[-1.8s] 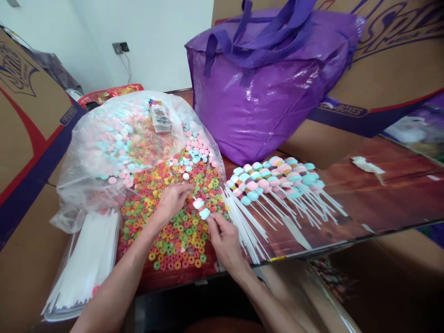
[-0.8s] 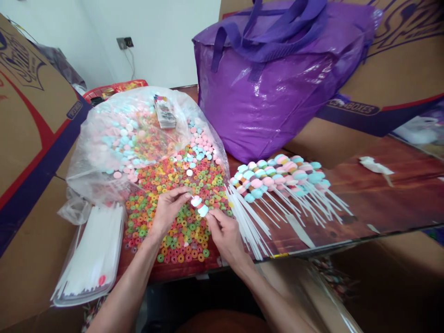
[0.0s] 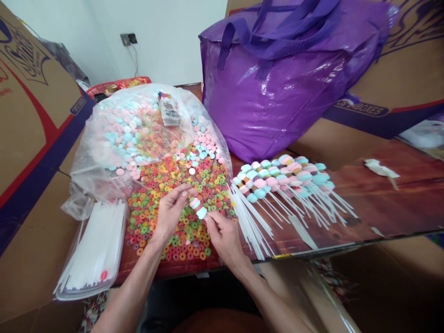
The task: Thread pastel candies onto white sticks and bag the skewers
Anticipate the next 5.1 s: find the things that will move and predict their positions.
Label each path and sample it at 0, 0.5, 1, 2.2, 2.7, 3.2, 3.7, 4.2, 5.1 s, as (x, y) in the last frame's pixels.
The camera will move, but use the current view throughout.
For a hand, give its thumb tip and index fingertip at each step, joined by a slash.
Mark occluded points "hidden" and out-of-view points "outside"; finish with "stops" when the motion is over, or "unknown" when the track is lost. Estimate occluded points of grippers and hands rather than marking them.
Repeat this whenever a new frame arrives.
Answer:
white stick with pastel candies: (201, 212) (201, 213) (210, 207) (209, 208) (206, 208) (205, 210) (195, 218) (196, 217) (200, 219)
orange candy ring: (191, 196) (193, 202) (205, 192) (202, 193) (199, 194) (195, 196) (182, 207) (183, 205) (192, 208)
white round candy: (192, 170) (192, 170) (194, 169) (190, 205) (186, 202) (188, 204) (176, 200) (178, 199) (191, 204)
left hand: (191, 192)/(191, 186) (197, 197)/(189, 187) (194, 169)/(196, 171) (194, 206)/(194, 207) (190, 202)/(189, 201) (190, 206)/(189, 203) (180, 204)/(176, 197) (175, 200)/(177, 193) (189, 209)/(193, 202)
right hand: (207, 216)/(206, 226) (205, 216)/(205, 228) (217, 211)/(215, 223) (215, 213)/(213, 224) (212, 214)/(211, 225) (210, 216)/(208, 226) (202, 224)/(198, 231) (202, 223)/(198, 229) (205, 223)/(203, 232)

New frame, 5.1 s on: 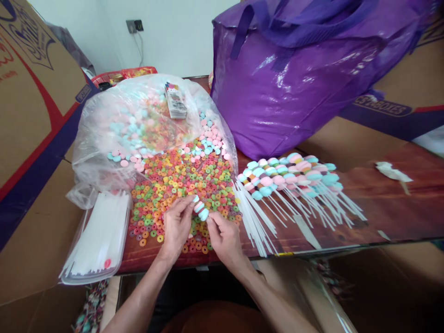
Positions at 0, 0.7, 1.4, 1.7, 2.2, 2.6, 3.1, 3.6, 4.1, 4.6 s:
white stick with pastel candies: (203, 214) (200, 212) (278, 172) (266, 169) stops
white round candy: (196, 199) (193, 198) (268, 154) (259, 158) stops
thin white stick: hidden hidden hidden hidden hidden (254, 204) (223, 206) (212, 209) stops
left hand: (194, 203)/(197, 197) (195, 201)/(193, 194) (184, 205)/(182, 197) (183, 206)/(181, 200) (183, 207)/(184, 200) (190, 185)/(194, 183) (194, 157)/(198, 157) (199, 163)/(201, 166) (206, 156)/(205, 154) (200, 173)/(201, 171)
right hand: (210, 218)/(207, 226) (211, 221)/(207, 229) (291, 182)/(278, 185) (296, 181)/(288, 180) (251, 209)/(249, 210) (256, 206)/(252, 210) (232, 212)/(225, 214) (221, 214)/(215, 219) stops

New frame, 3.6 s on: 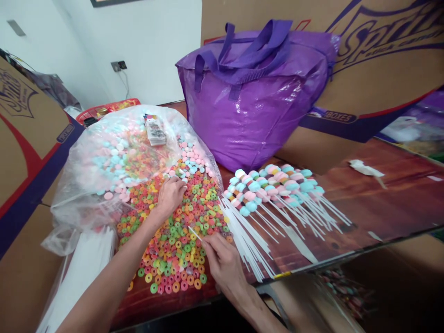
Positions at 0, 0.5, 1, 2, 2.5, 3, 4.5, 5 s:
thin white stick: (198, 236) (196, 235) (195, 237) (196, 236) (196, 237) (196, 238) (180, 250) (198, 229)
pale blue round candy: hidden hidden (183, 193) (174, 238) (169, 224) (178, 230) (173, 240) (196, 226)
left hand: (184, 186)/(186, 188) (190, 177)/(189, 175) (183, 197)/(185, 194) (178, 240)/(181, 233) (176, 227)/(177, 224) (173, 231)/(180, 226) (174, 245)/(176, 233) (182, 214)/(191, 210)
right hand: (207, 241)/(201, 247) (205, 241)/(199, 245) (205, 241)/(199, 248) (203, 242)/(199, 246) (203, 242)/(198, 247) (202, 242)/(198, 247) (185, 257)/(178, 257) (202, 233)/(200, 240)

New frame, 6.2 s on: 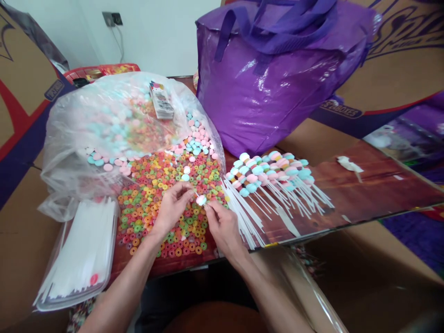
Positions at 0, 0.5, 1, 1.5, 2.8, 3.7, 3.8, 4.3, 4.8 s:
thin white stick: (204, 203) (200, 203) (199, 204) (224, 197) (212, 202) (210, 201) stops
pale blue round candy: (201, 200) (197, 197) (197, 199) (223, 193) (210, 198) (208, 197) stops
small candy ring: (194, 191) (190, 190) (193, 195) (221, 188) (208, 193) (204, 192) stops
pale mint round candy: (185, 178) (185, 178) (185, 178) (185, 178) (185, 178) (184, 172) (183, 166) (190, 170) (191, 173)
left hand: (196, 191)/(195, 191) (190, 185)/(194, 190) (197, 192)/(195, 194) (198, 180)/(204, 181) (69, 203)/(75, 199) (182, 174)/(184, 168) (181, 168)/(183, 162) (189, 168)/(190, 168) (189, 173)/(190, 176)
right hand: (207, 206)/(204, 215) (204, 205)/(202, 216) (203, 204)/(201, 215) (224, 199)/(221, 210) (213, 207)/(211, 211) (214, 207)/(207, 204) stops

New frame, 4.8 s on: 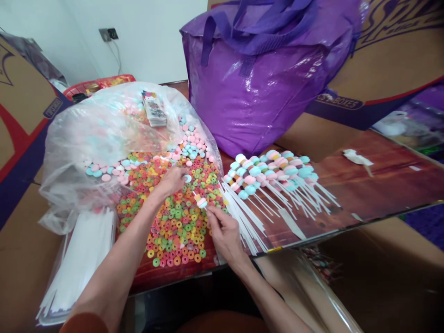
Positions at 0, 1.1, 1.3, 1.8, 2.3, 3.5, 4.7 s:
thin white stick: (205, 207) (201, 211) (198, 211) (194, 220) (208, 215) (207, 216) (202, 217)
pale blue round candy: (202, 203) (197, 205) (195, 208) (191, 218) (207, 211) (205, 212) (199, 212)
small candy ring: (198, 198) (194, 201) (196, 202) (200, 205) (204, 207) (202, 209) (195, 208)
pale mint round candy: (187, 179) (189, 196) (187, 201) (189, 212) (201, 202) (198, 204) (191, 205)
left hand: (185, 178)/(187, 181) (188, 198)/(194, 192) (186, 205)/(191, 196) (187, 217)/(192, 210) (186, 205)/(191, 204) (183, 196)/(188, 191) (185, 197)/(182, 191)
right hand: (209, 213)/(202, 211) (205, 214)/(201, 221) (203, 216)/(199, 224) (196, 223)/(193, 232) (211, 216)/(211, 227) (210, 218)/(208, 228) (204, 220)/(199, 222)

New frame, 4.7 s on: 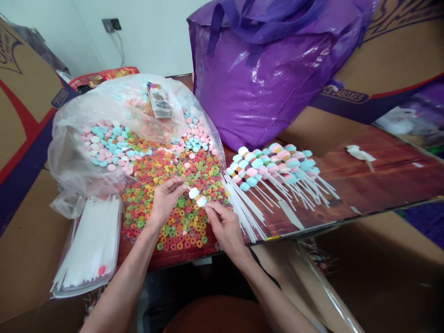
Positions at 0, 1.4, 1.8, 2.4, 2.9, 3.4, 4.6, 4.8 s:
thin white stick: (205, 205) (210, 200) (209, 200) (217, 199) (214, 199) (214, 200) (201, 209) (201, 210)
pale blue round candy: (202, 201) (208, 197) (207, 197) (215, 195) (212, 195) (212, 196) (199, 207) (199, 206)
small candy ring: (198, 197) (206, 193) (204, 194) (213, 191) (210, 192) (210, 191) (195, 202) (195, 203)
pale mint round candy: (194, 193) (203, 189) (201, 189) (211, 186) (207, 187) (207, 187) (192, 199) (192, 198)
small candy ring: (187, 187) (200, 184) (197, 185) (208, 182) (204, 183) (204, 182) (187, 194) (187, 195)
pink round candy: hidden hidden hidden hidden (191, 182) (192, 184) (181, 187) (183, 189)
left hand: (190, 186)/(186, 181) (187, 164)/(190, 164) (190, 156)/(195, 153) unknown
right hand: (207, 207)/(202, 210) (212, 201)/(211, 211) (212, 202)/(209, 210) (219, 201)/(217, 212) (216, 202)/(214, 212) (216, 202)/(214, 211) (204, 211)/(200, 217) (203, 211)/(200, 218)

